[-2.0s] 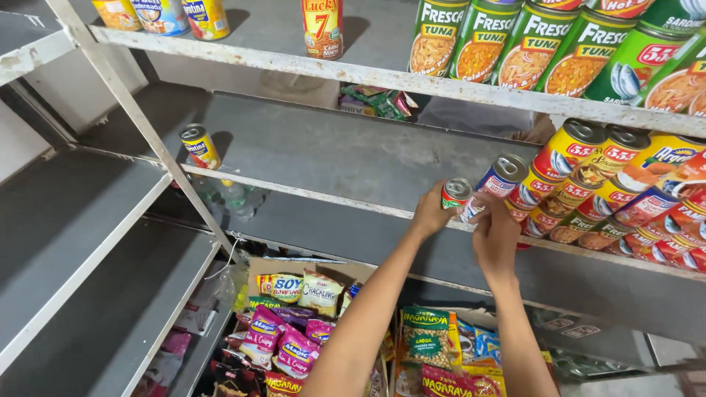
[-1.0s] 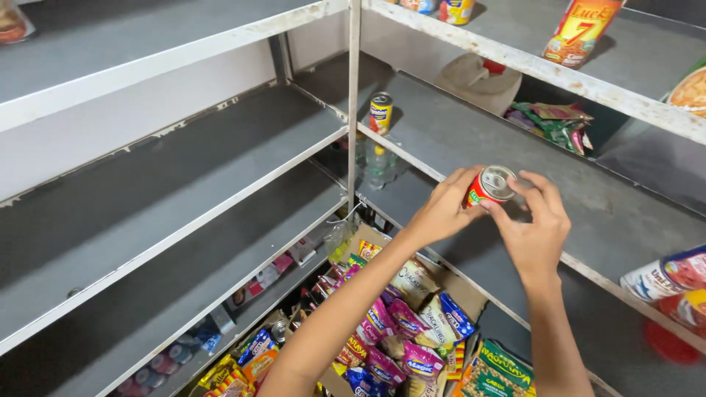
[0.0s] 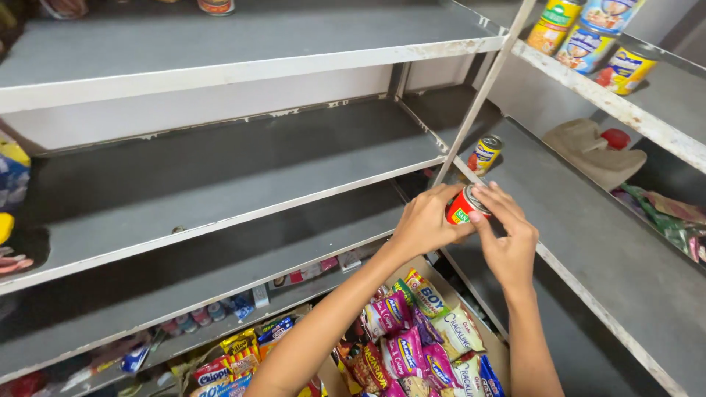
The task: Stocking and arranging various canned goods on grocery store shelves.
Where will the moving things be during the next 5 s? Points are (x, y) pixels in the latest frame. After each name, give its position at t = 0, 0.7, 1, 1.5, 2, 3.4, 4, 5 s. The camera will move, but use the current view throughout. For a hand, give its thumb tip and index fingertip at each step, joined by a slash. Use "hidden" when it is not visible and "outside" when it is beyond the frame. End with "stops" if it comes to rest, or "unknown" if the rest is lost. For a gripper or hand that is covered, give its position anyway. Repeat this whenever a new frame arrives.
red and green San Marino can: (467, 206) (374, 183) (319, 146) (151, 6) (165, 20) outside outside outside
left hand: (474, 226)/(465, 189) (397, 192)/(375, 162) (349, 164)/(321, 124) (205, 25)/outside (200, 54)/(175, 38) (199, 27)/(171, 4) (191, 27)/(171, 6) (165, 8)/outside
right hand: (472, 212)/(477, 191) (444, 158)/(432, 167) (357, 171)/(366, 123) (200, 55)/(197, 11) (194, 61)/(203, 44) (200, 30)/(211, 22) (212, 29)/(209, 24) (173, 1)/(188, 11)

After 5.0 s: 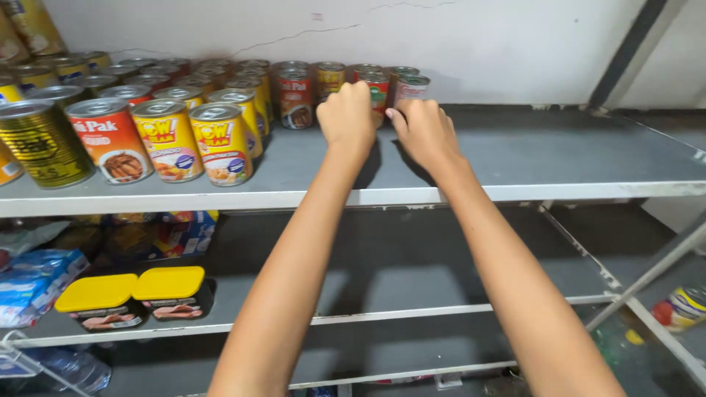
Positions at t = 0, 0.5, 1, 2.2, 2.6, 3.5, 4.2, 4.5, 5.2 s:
blue Purefoods corned beef can: hidden hidden hidden hidden hidden outside (591, 278) (479, 157) (432, 106)
left hand: (371, 111)/(362, 102) (568, 242)/(549, 238) outside unknown
right hand: (390, 111)/(396, 117) (648, 300)/(647, 289) outside unknown

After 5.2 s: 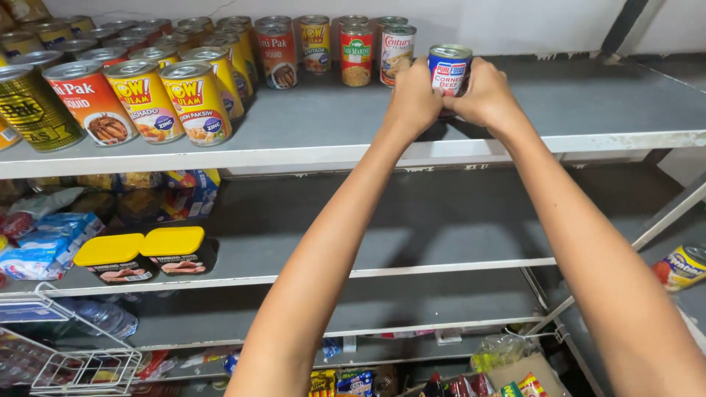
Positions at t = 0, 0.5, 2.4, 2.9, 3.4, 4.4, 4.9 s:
blue Purefoods corned beef can: (448, 77) (441, 72) (426, 57) stops
yellow Argentina corned beef can: (681, 268) (681, 268) (681, 268) (681, 268) (683, 269) outside (660, 290)
left hand: (438, 90)/(427, 71) (409, 65)/(416, 44) (408, 70)/(420, 41) (622, 192)/(665, 163) (656, 297)/(675, 262) (662, 303)/(662, 254) (698, 321)/(690, 261)
right hand: (438, 97)/(457, 78) (433, 91)/(450, 79) (473, 65)/(489, 50) (697, 250)/(695, 248) outside outside (702, 299)/outside

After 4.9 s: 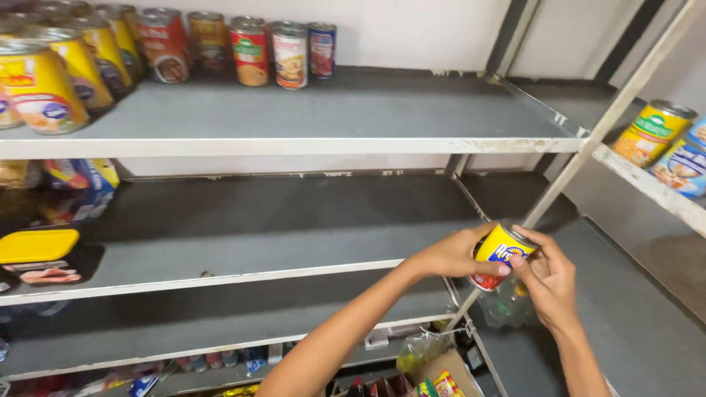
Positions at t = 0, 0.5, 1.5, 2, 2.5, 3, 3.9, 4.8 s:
yellow Argentina corned beef can: (500, 257) (326, 207) (11, 125) outside outside outside outside outside
left hand: (506, 275)/(510, 229) (331, 219)/(324, 161) (62, 137)/(23, 71) outside outside outside outside outside
right hand: (513, 257)/(518, 230) (346, 208)/(346, 172) (58, 169)/(62, 107) outside outside outside outside outside

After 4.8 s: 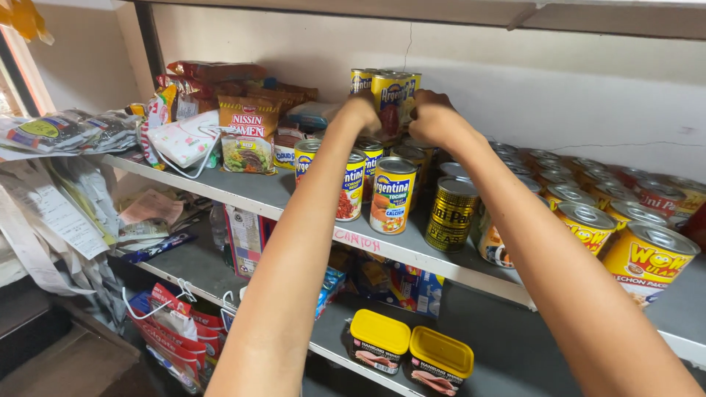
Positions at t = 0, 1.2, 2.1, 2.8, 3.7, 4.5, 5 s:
yellow Argentina corned beef can: (389, 105) (443, 111) hidden hidden hidden hidden hidden
left hand: (373, 130)/(368, 116) (628, 219)/(678, 168) unknown
right hand: (419, 124)/(420, 106) outside unknown

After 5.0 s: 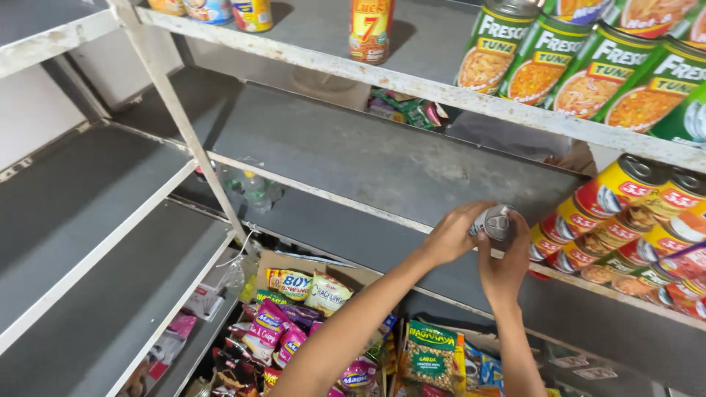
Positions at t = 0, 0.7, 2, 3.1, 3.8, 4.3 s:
white Uni-Pak mackerel can: (491, 224) (313, 237) outside outside outside outside
left hand: (481, 233)/(495, 200) (341, 242)/(332, 205) outside outside outside outside
right hand: (482, 234)/(512, 214) (335, 235)/(345, 198) outside outside outside outside

